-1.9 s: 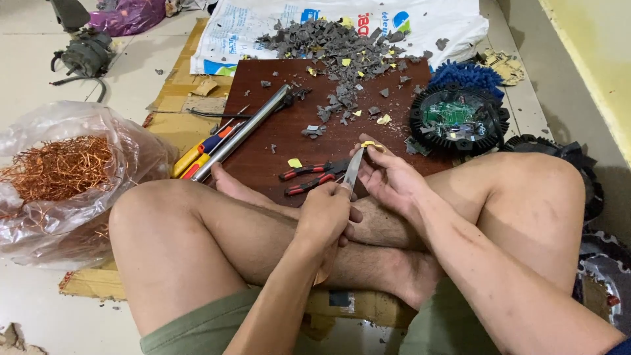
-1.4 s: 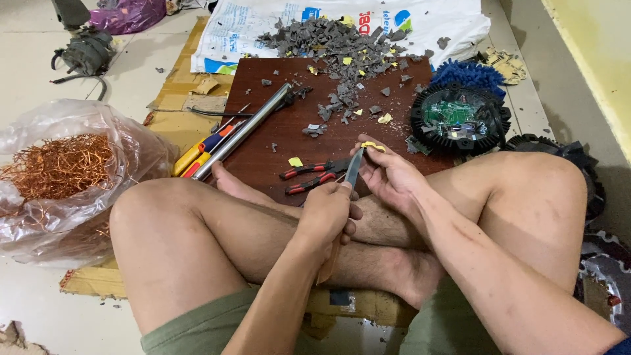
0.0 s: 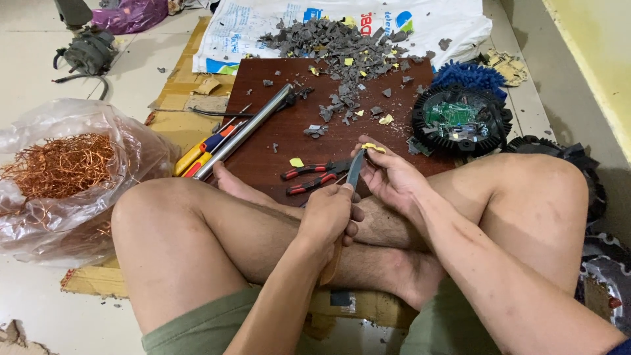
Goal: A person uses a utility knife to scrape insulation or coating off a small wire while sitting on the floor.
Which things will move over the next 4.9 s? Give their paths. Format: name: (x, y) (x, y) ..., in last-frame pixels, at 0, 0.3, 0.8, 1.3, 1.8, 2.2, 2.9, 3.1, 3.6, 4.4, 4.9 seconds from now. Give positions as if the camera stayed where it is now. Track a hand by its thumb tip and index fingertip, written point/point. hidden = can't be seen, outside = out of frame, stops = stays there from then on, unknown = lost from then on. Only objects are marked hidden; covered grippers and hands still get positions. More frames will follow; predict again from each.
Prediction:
wooden-handled knife: (341, 214) (341, 214) (342, 215) (342, 215) (339, 216) (339, 216) (335, 218) (330, 220) (328, 226) (321, 231) (322, 233)
small yellow-taped coil: (372, 151) (371, 152) (371, 152) (371, 151) (371, 153) (370, 153) (363, 156) (362, 159) (359, 160) (351, 168) (350, 169)
yellow tape strip: (374, 147) (373, 148) (374, 148) (374, 147) (374, 149) (373, 149) (368, 153) (366, 155) (365, 156) (360, 163) (363, 167)
left hand: (347, 186)/(359, 198) (347, 186)/(358, 198) (347, 187)/(359, 198) (347, 187)/(359, 198) (345, 187)/(357, 199) (345, 188)/(356, 200) (339, 186)/(343, 186) (345, 176)/(346, 180) (345, 180)/(347, 183) (338, 186)/(338, 188) (336, 184)/(338, 188)
right hand: (366, 150)/(361, 136) (367, 151)/(361, 137) (368, 150)/(363, 136) (369, 150)/(364, 136) (367, 151)/(361, 136) (366, 152)/(361, 137) (362, 158)/(358, 145) (363, 163)/(360, 149) (352, 159)/(350, 148) (344, 169)/(345, 160) (344, 171)/(349, 164)

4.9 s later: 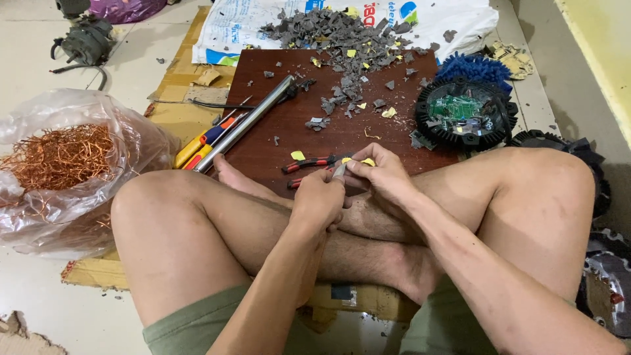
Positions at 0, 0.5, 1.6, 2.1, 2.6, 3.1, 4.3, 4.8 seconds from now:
wooden-handled knife: (323, 227) (323, 229) (325, 231) (325, 232) (325, 232) (326, 232) (338, 229) (351, 225)
yellow tape strip: (366, 161) (365, 161) (359, 157) (359, 157) (360, 157) (360, 157) (358, 158) (361, 146)

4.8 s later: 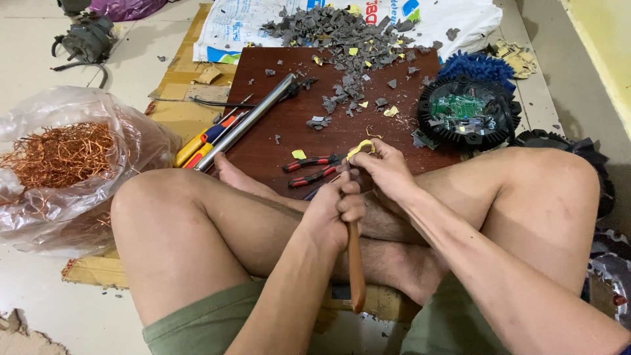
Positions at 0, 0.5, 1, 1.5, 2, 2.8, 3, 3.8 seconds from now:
wooden-handled knife: (352, 225) (341, 211) (355, 219) (344, 222) (324, 216) (329, 217) (329, 217) (341, 209)
yellow tape strip: (363, 145) (370, 148) (371, 145) (371, 146) (352, 134) (373, 141) (374, 140) (371, 148)
right hand: (347, 161)/(347, 152) (354, 159)/(360, 154) (358, 155)/(364, 150) (355, 157)/(362, 154) (360, 154)/(358, 149) (363, 153)/(361, 152) stops

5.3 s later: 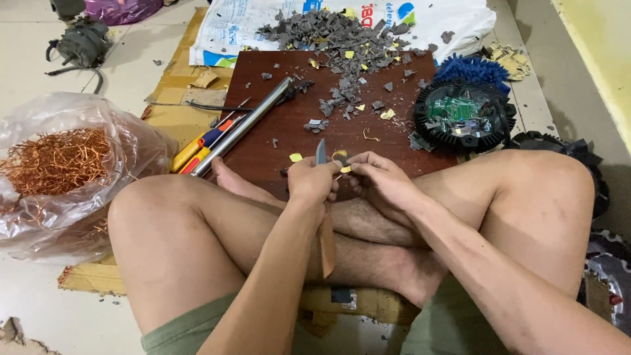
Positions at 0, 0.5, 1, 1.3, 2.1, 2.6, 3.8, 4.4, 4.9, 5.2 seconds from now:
wooden-handled knife: (324, 205) (331, 209) (340, 221) (326, 228) (336, 213) (333, 221) (335, 248) (330, 244) (310, 221) (316, 220)
small yellow-taped coil: (346, 169) (353, 163) (348, 167) (349, 165) (371, 170) (359, 173) (361, 178) (358, 177) (355, 173) (350, 177)
yellow tape strip: (340, 156) (346, 153) (346, 165) (349, 158) (372, 166) (355, 168) (345, 165) (338, 167) (332, 174) hidden
left hand: (336, 166)/(331, 165) (346, 163)/(336, 163) (349, 169)/(343, 175) (338, 173)/(344, 182) (362, 180)/(360, 170) (369, 177)/(370, 175) (343, 174)/(343, 167) (330, 173)/(328, 167) (321, 158)/(323, 174) (353, 182)/(344, 169)
right hand: (351, 166)/(347, 163) (359, 157)/(352, 148) (350, 165)/(344, 159) (358, 156)/(353, 152) (373, 160)/(373, 164) (365, 167)/(366, 165) (360, 177)/(358, 170) (356, 178)/(360, 169) (360, 174)/(357, 162) (354, 174)/(352, 168)

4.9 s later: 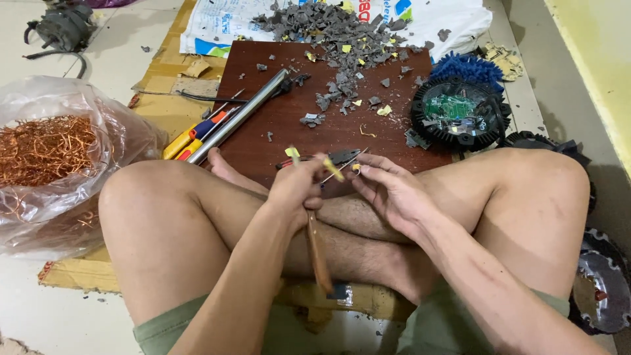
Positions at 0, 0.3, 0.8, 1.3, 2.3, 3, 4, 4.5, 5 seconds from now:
small yellow-taped coil: (356, 169) (350, 173) (345, 180) (345, 174) (346, 175) (345, 178) (332, 167) (344, 171) (330, 168)
thin copper wire: hidden hidden hidden hidden (375, 158) (349, 175) (349, 172) (350, 170) (364, 188)
left hand: (323, 153)/(324, 169) (355, 178)/(345, 165) (349, 180)/(342, 181) (348, 174)/(347, 167) (351, 173)/(350, 172) (345, 175)/(347, 178) (330, 165)/(333, 167) (343, 169)/(340, 173) (330, 160)/(333, 167)
right hand: (361, 170)/(358, 157) (354, 170)/(352, 164) (346, 178)/(338, 170) (353, 172)/(349, 170) (409, 130)/(407, 130) (351, 180)/(346, 172) (493, 99)/(484, 102) (353, 175)/(349, 182) (365, 164)/(363, 180)

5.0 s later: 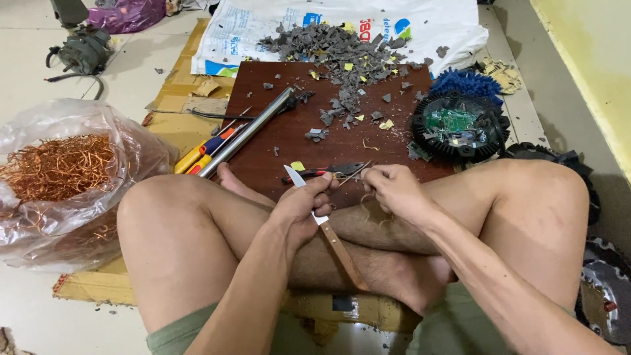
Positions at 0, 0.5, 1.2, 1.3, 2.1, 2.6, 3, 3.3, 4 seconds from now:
small yellow-taped coil: (333, 180) (346, 186) (340, 183) (340, 179) (341, 181) (335, 181) (338, 180) (341, 182) (344, 184)
thin copper wire: (367, 199) (378, 207) (386, 158) (388, 157) (373, 180) (395, 143) (464, 136) hidden hidden
left hand: (333, 173)/(337, 180) (348, 182)/(342, 190) (341, 181)/(341, 183) (338, 177)/(339, 181) (339, 181)/(340, 186) (332, 180)/(333, 183) (337, 179)/(336, 183) stops
right hand: (368, 177)/(366, 191) (364, 168)/(365, 181) (415, 143)/(428, 152) (433, 132)/(433, 140) (404, 137)/(378, 138) (410, 152)/(407, 146) (475, 114)/(466, 131) (584, 102)/(583, 103) (549, 135)/(564, 137)

